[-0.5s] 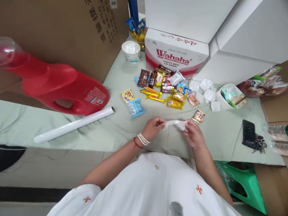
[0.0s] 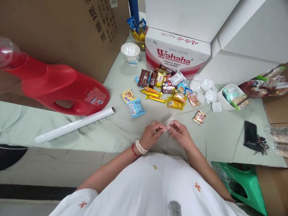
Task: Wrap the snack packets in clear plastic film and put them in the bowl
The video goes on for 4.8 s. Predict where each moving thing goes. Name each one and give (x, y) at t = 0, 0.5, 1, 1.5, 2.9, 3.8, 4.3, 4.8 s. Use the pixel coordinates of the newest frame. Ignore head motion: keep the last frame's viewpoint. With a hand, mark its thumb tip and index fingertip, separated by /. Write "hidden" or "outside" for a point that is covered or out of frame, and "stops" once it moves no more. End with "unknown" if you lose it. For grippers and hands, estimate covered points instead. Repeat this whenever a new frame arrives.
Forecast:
clear plastic film sheet: (169, 123) (167, 124) (173, 126) (167, 124) (173, 136) (174, 131) (175, 128) (187, 134)
left hand: (166, 128)/(164, 132) (157, 120)/(155, 123) (163, 123)/(161, 128) (162, 126)/(159, 130) (172, 122)/(169, 126) (170, 122)/(167, 127) (148, 119)/(147, 119) (165, 120)/(163, 125)
right hand: (169, 127)/(169, 128) (175, 130)/(176, 135) (180, 126)/(180, 123) (168, 129)/(169, 128) (175, 125)/(176, 127) (178, 123)/(177, 124) (192, 132)/(190, 131) (200, 140)/(198, 139)

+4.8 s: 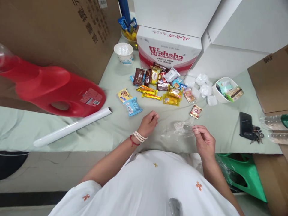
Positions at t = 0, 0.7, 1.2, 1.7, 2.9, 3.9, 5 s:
clear plastic film sheet: (184, 128) (172, 129) (165, 127) (159, 125) (155, 120) (162, 120) (163, 127)
yellow snack packet with white label: (175, 93) (175, 93) (175, 93) (175, 93) (175, 93) (175, 93) (160, 122)
right hand: (195, 132)/(194, 132) (189, 138)/(187, 137) (166, 120)/(167, 124) (172, 122)/(172, 125) (164, 118)/(164, 119) (183, 112)/(184, 114) (167, 124)/(161, 116)

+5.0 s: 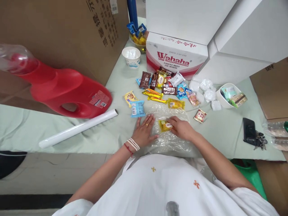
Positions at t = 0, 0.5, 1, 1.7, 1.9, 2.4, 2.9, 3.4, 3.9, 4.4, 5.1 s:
clear plastic film sheet: (168, 131) (168, 129) (166, 119) (161, 118) (165, 122) (171, 126) (168, 127) (176, 126) (179, 123) (180, 125) (188, 124)
yellow snack packet with white label: (166, 125) (169, 125) (169, 125) (171, 126) (167, 126) (169, 127) (170, 127) (177, 126) (178, 124) (179, 125) (189, 124)
left hand: (158, 134)/(156, 118) (147, 145)/(153, 144) (141, 115)/(141, 111) (165, 130)/(172, 125) (165, 130)/(170, 127) (152, 117)/(154, 114) (156, 130)/(153, 132) (163, 123)/(157, 116) (174, 125)/(176, 126) (175, 126)/(171, 117) (185, 139)/(188, 124)
right hand: (173, 128)/(167, 120) (186, 147)/(182, 145) (180, 113)/(176, 110) (169, 117)/(169, 116) (172, 129)/(169, 129) (173, 132)/(167, 132) (179, 133)/(178, 126) (186, 134)/(181, 127) (180, 136)/(176, 129) (185, 125)/(187, 122) (187, 128)/(186, 121)

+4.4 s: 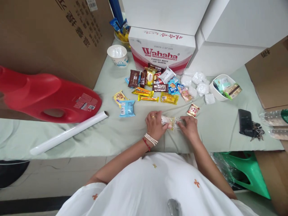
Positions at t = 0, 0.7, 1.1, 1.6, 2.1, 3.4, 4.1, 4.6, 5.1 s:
clear plastic film sheet: (171, 122) (176, 121) (242, 79) (225, 84) stops
yellow snack packet with white label: (170, 122) (177, 121) (242, 79) (225, 84) stops
clear plastic film sheet: (193, 92) (193, 92) (193, 92) (192, 91) (164, 117) (161, 124) (161, 125) (160, 123) (163, 131)
left hand: (167, 124)/(162, 115) (175, 136)/(178, 121) (140, 136)/(137, 129) (132, 140)/(132, 136) (159, 125)/(157, 123) (157, 126)/(153, 130) (155, 120)/(156, 125) (153, 115)/(156, 117) (155, 118)/(156, 120)
right hand: (178, 122)/(180, 118) (177, 124)/(178, 118) (243, 75)/(247, 76) (198, 87)/(199, 86) (169, 117)/(171, 118) (174, 114)/(176, 117) (162, 132)/(162, 134) (171, 138)/(170, 140) (168, 124)/(167, 125)

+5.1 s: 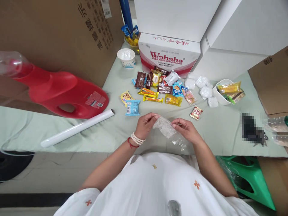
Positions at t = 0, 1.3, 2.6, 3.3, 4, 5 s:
clear plastic film sheet: (167, 130) (174, 119) (164, 119) (167, 120) (166, 122) (162, 117)
left hand: (160, 117)/(161, 119) (173, 120)/(171, 120) (147, 109)/(145, 112) (150, 114)/(149, 120) (157, 116)/(156, 121) (146, 111)/(144, 115)
right hand: (172, 124)/(170, 124) (173, 117)/(173, 120) (170, 123)/(170, 124) (175, 123)/(176, 123) (186, 115)/(184, 118) (179, 121)/(180, 123)

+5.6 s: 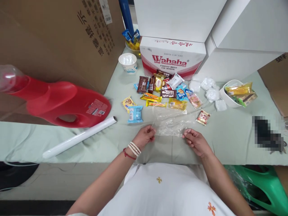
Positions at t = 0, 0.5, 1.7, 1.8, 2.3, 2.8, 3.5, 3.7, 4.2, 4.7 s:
clear plastic film sheet: (170, 124) (173, 130) (175, 128) (175, 127) (180, 133) (178, 134) (166, 139) (166, 139) (163, 139) (163, 129)
yellow snack packet with barcode: (178, 104) (178, 104) (178, 104) (178, 104) (178, 104) (178, 104) (186, 106) (163, 131) stops
left hand: (159, 129)/(153, 131) (148, 130)/(146, 123) (156, 113)/(157, 121) (153, 111)/(155, 119) (150, 118)/(149, 112) (159, 132)/(163, 129) (153, 151)/(157, 132) (150, 151)/(155, 133) (139, 161)/(148, 156) (140, 117)/(139, 112)
right hand: (185, 133)/(186, 134) (196, 140)/(196, 141) (164, 132)/(165, 132) (166, 134)/(165, 135) (163, 148)/(161, 149) (155, 156)/(152, 156) (182, 111)/(183, 103) (165, 134)/(162, 128) (179, 165)/(174, 160) (187, 122)/(185, 120)

